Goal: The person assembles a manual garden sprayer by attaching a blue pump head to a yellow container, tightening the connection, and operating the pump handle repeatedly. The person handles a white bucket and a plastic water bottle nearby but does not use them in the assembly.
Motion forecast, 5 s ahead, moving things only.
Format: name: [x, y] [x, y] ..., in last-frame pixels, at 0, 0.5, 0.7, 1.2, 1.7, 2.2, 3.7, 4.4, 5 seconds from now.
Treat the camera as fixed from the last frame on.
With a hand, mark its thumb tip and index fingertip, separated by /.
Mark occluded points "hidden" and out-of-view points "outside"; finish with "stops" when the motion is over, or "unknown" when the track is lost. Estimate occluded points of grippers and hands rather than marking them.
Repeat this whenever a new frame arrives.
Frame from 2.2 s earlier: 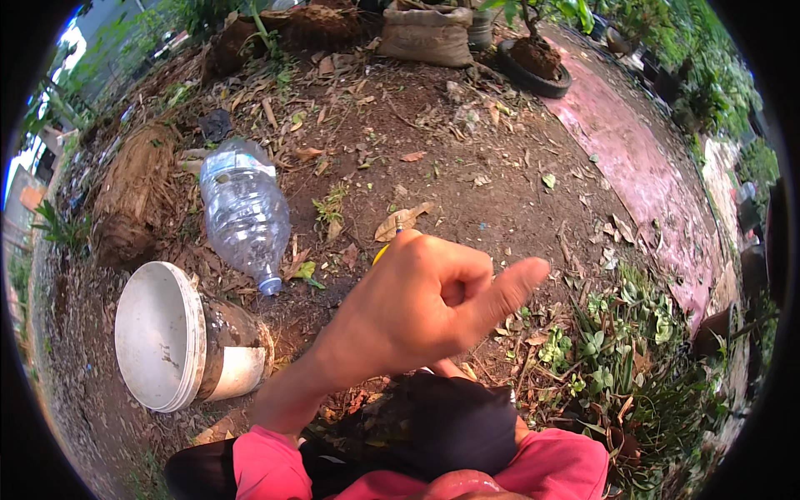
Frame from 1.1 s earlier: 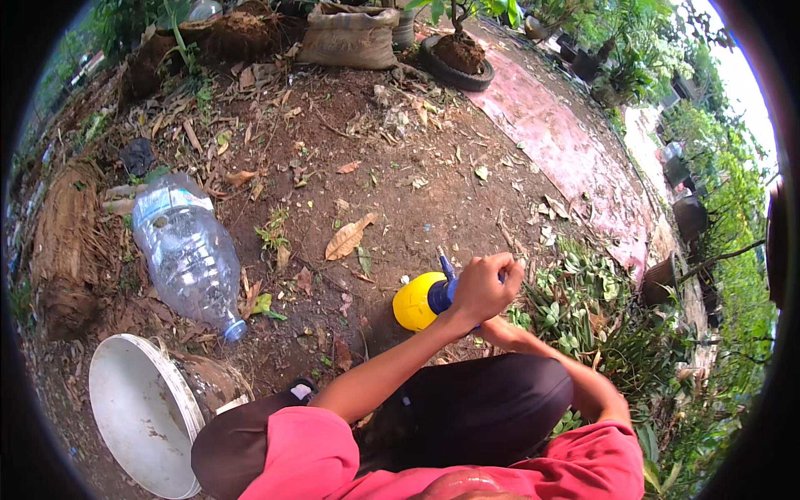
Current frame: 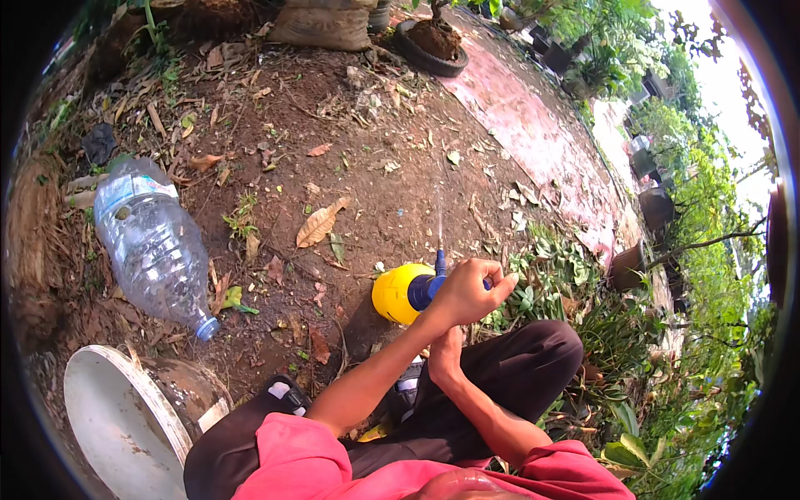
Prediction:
yellow garden sprayer with blue pump head: [411, 292] [415, 294] [410, 293] [408, 292] [395, 294] [400, 295] [378, 301] [407, 306] [392, 303]
left hand: [514, 282]/[492, 293] [514, 275]/[496, 289] [506, 274]/[488, 289] [508, 274]/[488, 288] [528, 289]/[484, 283] [499, 294]/[467, 289] [454, 293]/[418, 259] [474, 317]/[448, 275] [468, 305]/[428, 267]
right hand: [441, 316]/[431, 312] [433, 322]/[431, 316] [432, 320]/[434, 311] [435, 314]/[433, 304] [432, 318]/[421, 311] [438, 316]/[430, 305] [488, 280]/[522, 290] [467, 313]/[487, 321] [519, 314]/[549, 318]

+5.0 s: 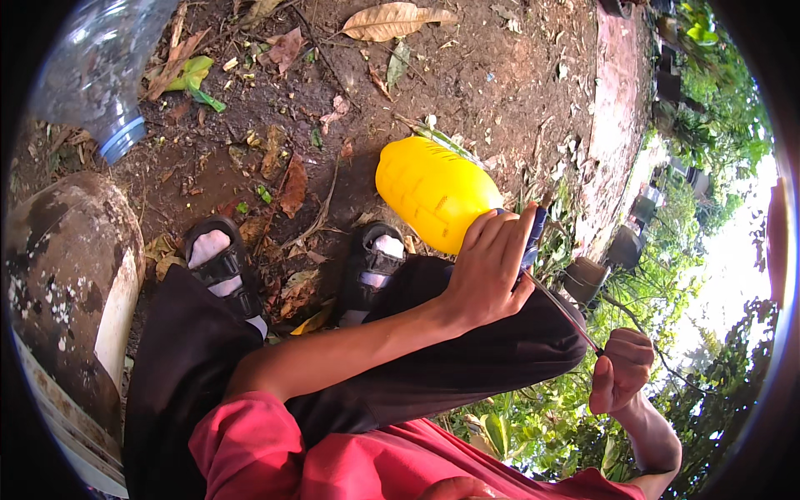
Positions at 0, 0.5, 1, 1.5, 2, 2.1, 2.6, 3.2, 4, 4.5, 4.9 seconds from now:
yellow garden sprayer with blue pump head: [448, 201] [439, 189] [422, 198] [425, 208] [430, 210] [433, 211] [433, 210] [427, 208] [412, 203] stops
left hand: [531, 271]/[532, 203] [531, 250]/[526, 171] [516, 274]/[504, 225] [500, 325]/[500, 240] [500, 313]/[494, 241] [501, 317]/[494, 243] [514, 271]/[504, 250] [526, 213]/[522, 222] [508, 183]/[506, 196] [507, 187]/[505, 199] [515, 205]/[505, 219]
right hand: [596, 356]/[606, 374] [522, 254]/[545, 278] [607, 368]/[622, 390] [549, 325]/[569, 342] [521, 306]/[542, 324] [542, 330]/[563, 350] [513, 314]/[534, 331] [554, 306]/[512, 278] [483, 272]/[450, 274] [476, 273]/[443, 275] [468, 287]/[437, 284]

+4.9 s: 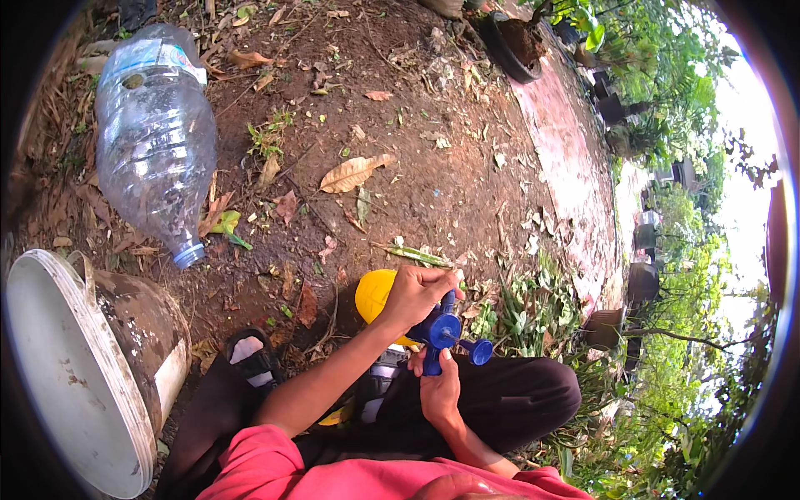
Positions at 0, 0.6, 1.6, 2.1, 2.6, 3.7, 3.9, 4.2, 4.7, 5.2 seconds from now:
yellow garden sprayer with blue pump head: [382, 296] [400, 302] [402, 300] [399, 297] stops
left hand: [458, 273]/[459, 288] [473, 292]/[479, 303] [474, 290]/[475, 301] [473, 289]/[472, 294] [473, 287]/[472, 294] [463, 272]/[469, 285] [460, 271]/[463, 279] [462, 269]/[466, 281] [456, 263]/[463, 277] [468, 276]/[469, 284]

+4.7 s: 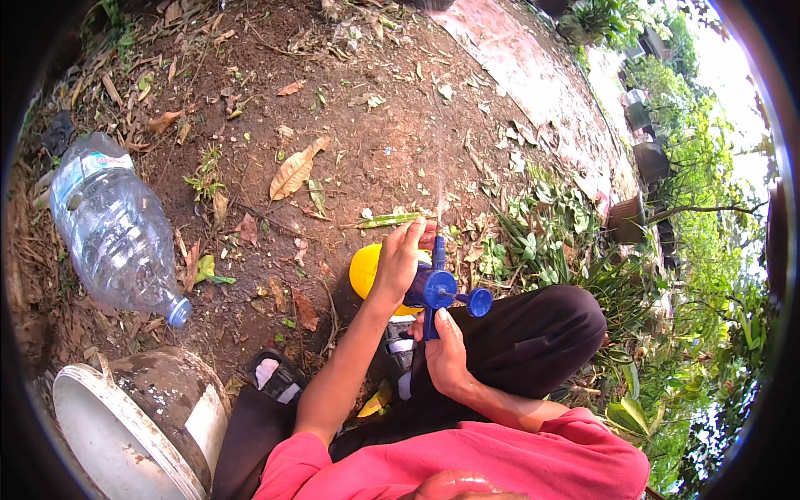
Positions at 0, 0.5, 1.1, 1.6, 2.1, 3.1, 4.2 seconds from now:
left hand: [418, 217]/[436, 227] [435, 225]/[443, 232] [436, 228]/[444, 237] [441, 231]/[448, 238] [436, 225]/[445, 238] [453, 254]/[449, 265] [458, 257]/[456, 274]
right hand: [441, 310]/[421, 317] [447, 311]/[423, 321] [444, 312]/[422, 321] [446, 314]/[421, 323] [465, 301]/[456, 298] [550, 287]/[578, 314] [490, 284]/[525, 303]

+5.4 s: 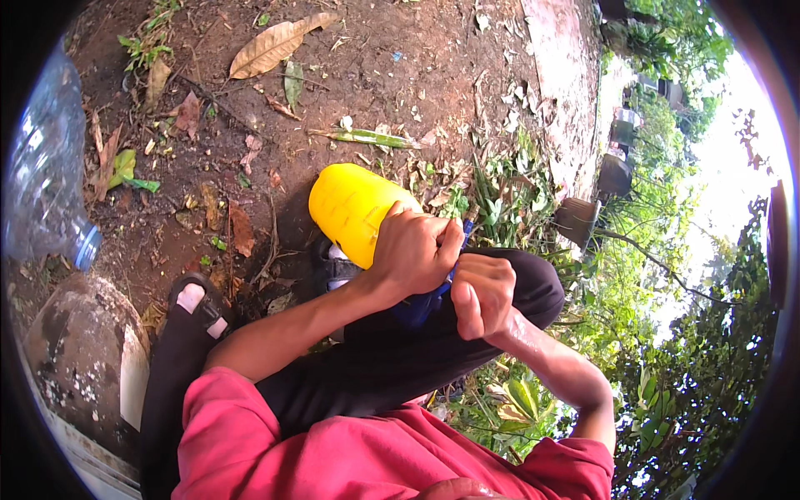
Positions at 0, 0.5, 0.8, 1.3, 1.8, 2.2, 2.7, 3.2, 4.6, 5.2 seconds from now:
left hand: [459, 227]/[440, 250] [472, 234]/[453, 254] [469, 243]/[450, 263] [475, 246]/[455, 264] [470, 229]/[448, 251] [473, 241]/[453, 258] [464, 259]/[441, 271] [469, 230]/[443, 251] [468, 248]/[431, 272] [467, 262]/[435, 287]
right hand: [449, 283]/[463, 300] [499, 323]/[518, 338] [483, 304]/[480, 317] [579, 359]/[551, 374] [513, 283]/[499, 312] [556, 354]/[526, 356] [490, 313]/[483, 338] [524, 293]/[508, 319] [530, 316]/[504, 355] [491, 329]/[470, 356]

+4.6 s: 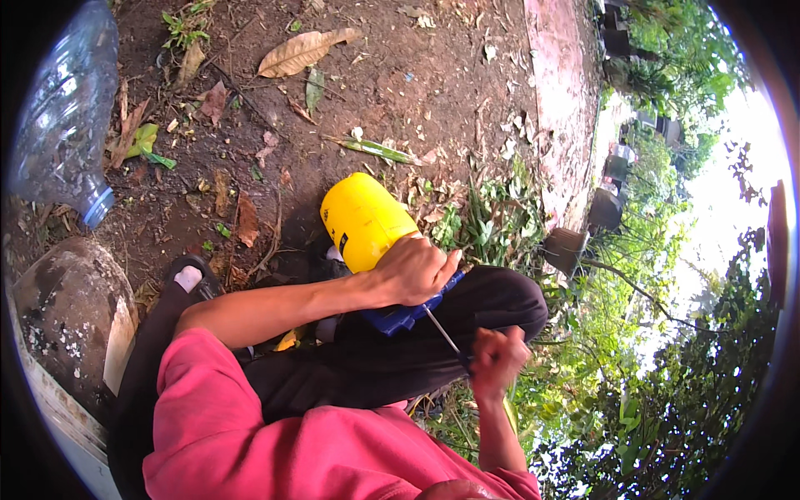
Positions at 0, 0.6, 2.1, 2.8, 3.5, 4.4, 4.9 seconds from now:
left hand: [460, 256]/[424, 278] [458, 270]/[426, 292] [462, 271]/[429, 291] [461, 266]/[423, 286] [451, 271]/[419, 286] [453, 264]/[420, 274] [460, 252]/[430, 264]
right hand: [515, 322]/[489, 360] [478, 331]/[456, 359] [489, 363]/[465, 386] [507, 386]/[484, 407] [499, 353]/[468, 383] [495, 330]/[466, 364] [501, 307]/[466, 328]

